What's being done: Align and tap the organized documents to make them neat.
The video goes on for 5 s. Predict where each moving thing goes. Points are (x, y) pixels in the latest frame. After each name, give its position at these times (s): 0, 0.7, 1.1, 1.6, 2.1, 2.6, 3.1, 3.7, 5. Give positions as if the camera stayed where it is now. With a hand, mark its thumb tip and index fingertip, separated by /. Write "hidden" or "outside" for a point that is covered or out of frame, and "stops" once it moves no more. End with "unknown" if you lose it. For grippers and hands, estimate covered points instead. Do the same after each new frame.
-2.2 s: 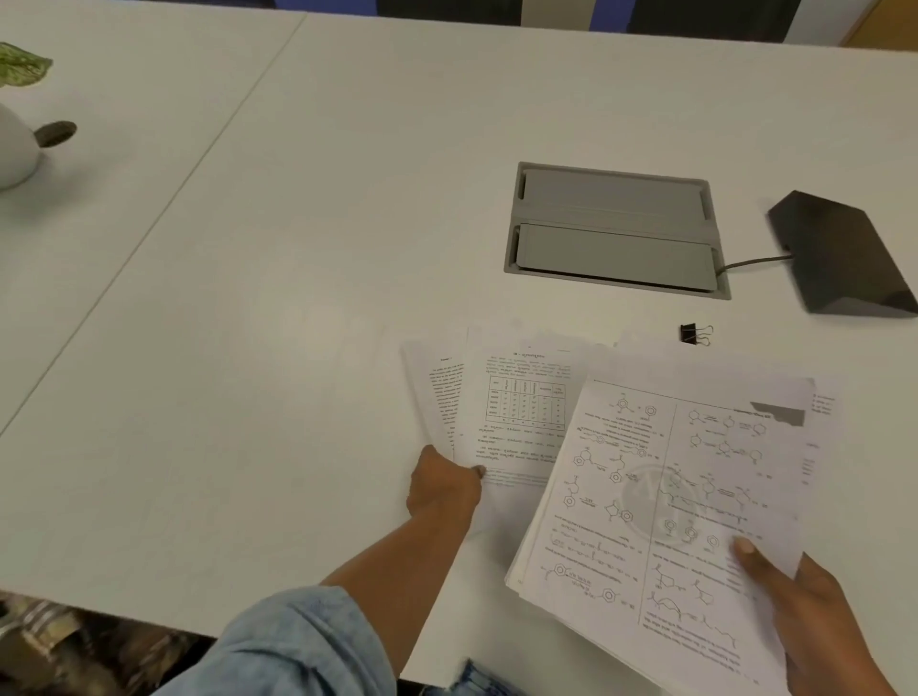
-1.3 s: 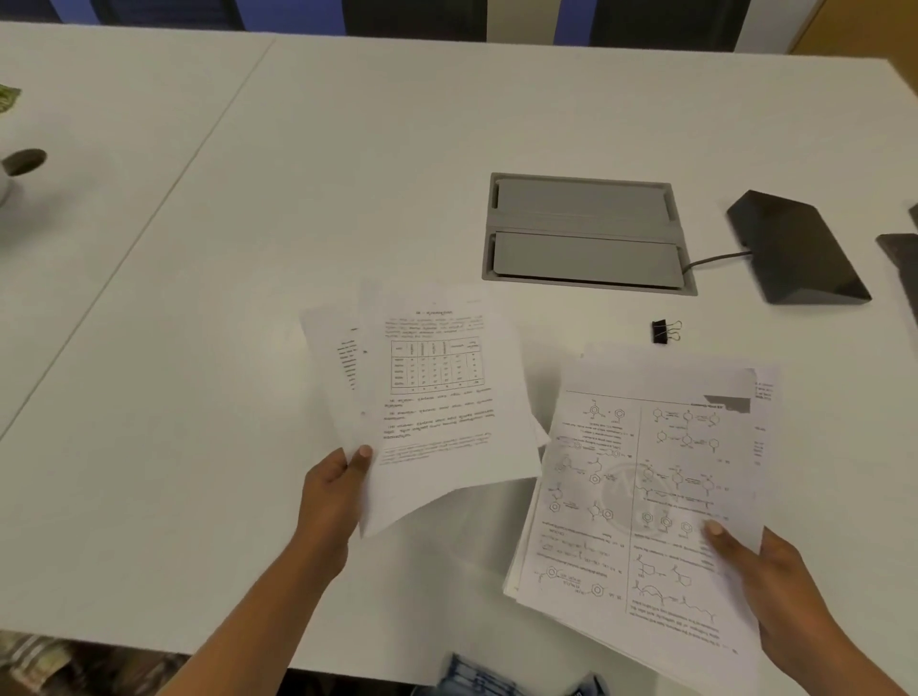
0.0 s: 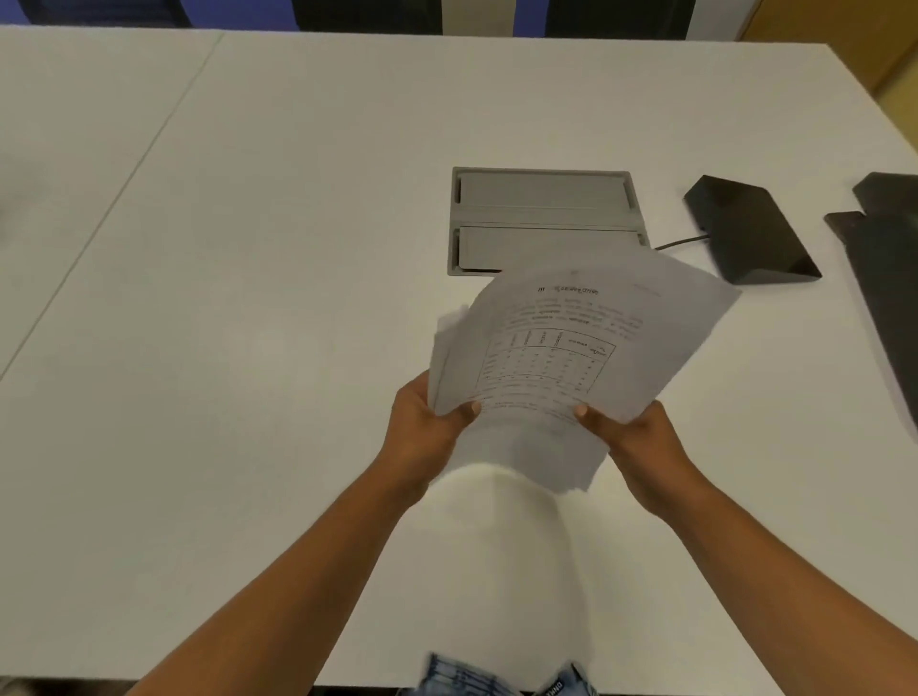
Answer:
stack of printed papers: (552, 366) (522, 390) (514, 390) (529, 398) (502, 344) (540, 388) (534, 397) (533, 402) (535, 322)
left hand: (482, 406)/(479, 370) (431, 336)/(476, 344) (424, 337)/(461, 355) (482, 384)/(487, 356) (426, 345)/(411, 327) (411, 370)/(406, 342) (446, 391)/(453, 367) (450, 399)/(455, 372) (458, 290)/(488, 272)
right hand: (575, 406)/(576, 369) (586, 372)/(592, 349) (592, 371)/(611, 319) (614, 378)/(620, 333) (617, 399)/(616, 386) (645, 417)/(632, 391) (607, 413)/(610, 381) (610, 427)/(611, 391) (581, 321)/(555, 299)

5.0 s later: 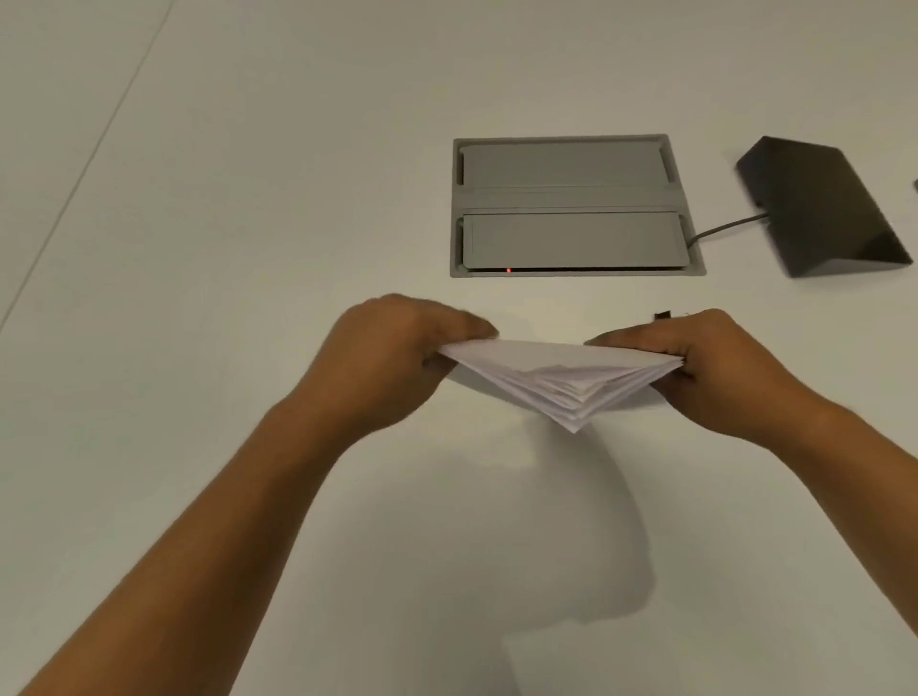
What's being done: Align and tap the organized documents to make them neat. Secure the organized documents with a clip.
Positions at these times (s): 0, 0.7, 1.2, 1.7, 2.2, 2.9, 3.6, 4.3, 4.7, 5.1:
stack of printed papers: (562, 377) (585, 339) (577, 355) (582, 344) (580, 342) (548, 434) (527, 430) stops
black binder clip: (664, 316) (664, 316) (664, 316) (664, 316) (664, 316) (664, 316) (664, 324) (551, 330) (520, 332) (500, 324)
left hand: (456, 341)/(496, 312) (508, 356)/(513, 316) (518, 329)/(491, 266) (537, 308)/(530, 269) (523, 349)/(518, 301) (472, 323)/(476, 306) (461, 333)/(467, 327) (459, 341)/(463, 334) stops
right hand: (622, 367)/(588, 342) (610, 376)/(621, 328) (639, 364)/(653, 316) (628, 350)/(645, 301) (601, 382)/(611, 341) (591, 451)/(571, 429) (672, 301)/(693, 308) (558, 321)/(562, 319) (528, 331)/(518, 310) (503, 323)/(500, 303)

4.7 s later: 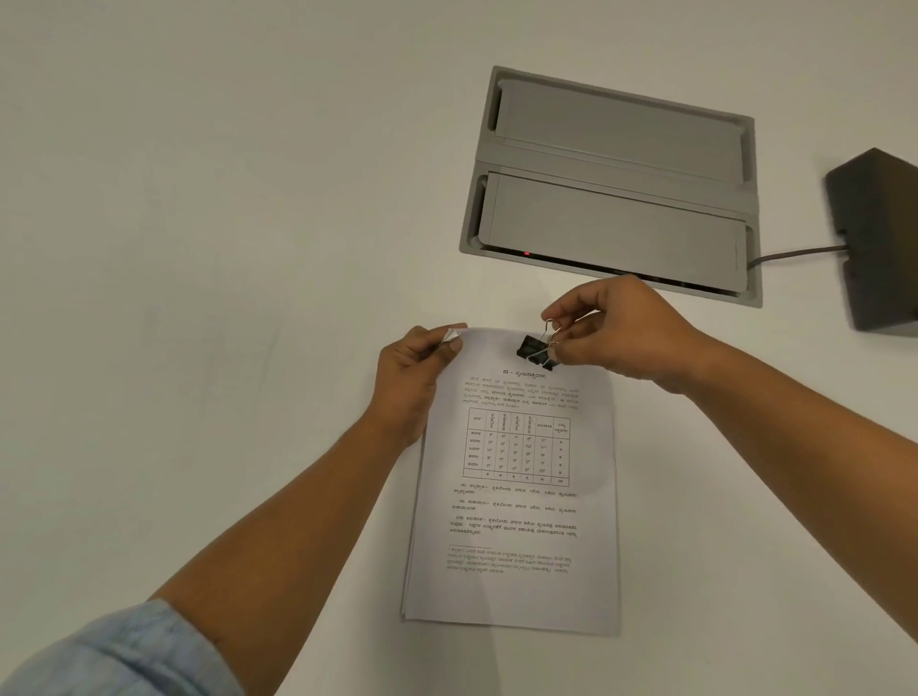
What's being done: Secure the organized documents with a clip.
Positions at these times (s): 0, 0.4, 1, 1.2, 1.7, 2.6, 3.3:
stack of printed papers: (516, 474) (516, 476) (516, 477) (518, 478) (514, 478) (522, 473) (532, 418)
black binder clip: (538, 350) (512, 333) (501, 324) (502, 335) (496, 332) (507, 331) (516, 288)
left hand: (457, 342)/(464, 330) (464, 348)/(466, 336) (467, 348)/(468, 338) (466, 346)/(469, 335) (465, 344)/(464, 333) (436, 489)/(449, 463) (476, 444)/(461, 372)
right hand: (550, 354)/(542, 323) (520, 338)/(520, 309) (515, 325)/(510, 305) (510, 334)/(504, 314) (513, 344)/(514, 283) (598, 517)/(604, 494) (591, 472)/(601, 421)

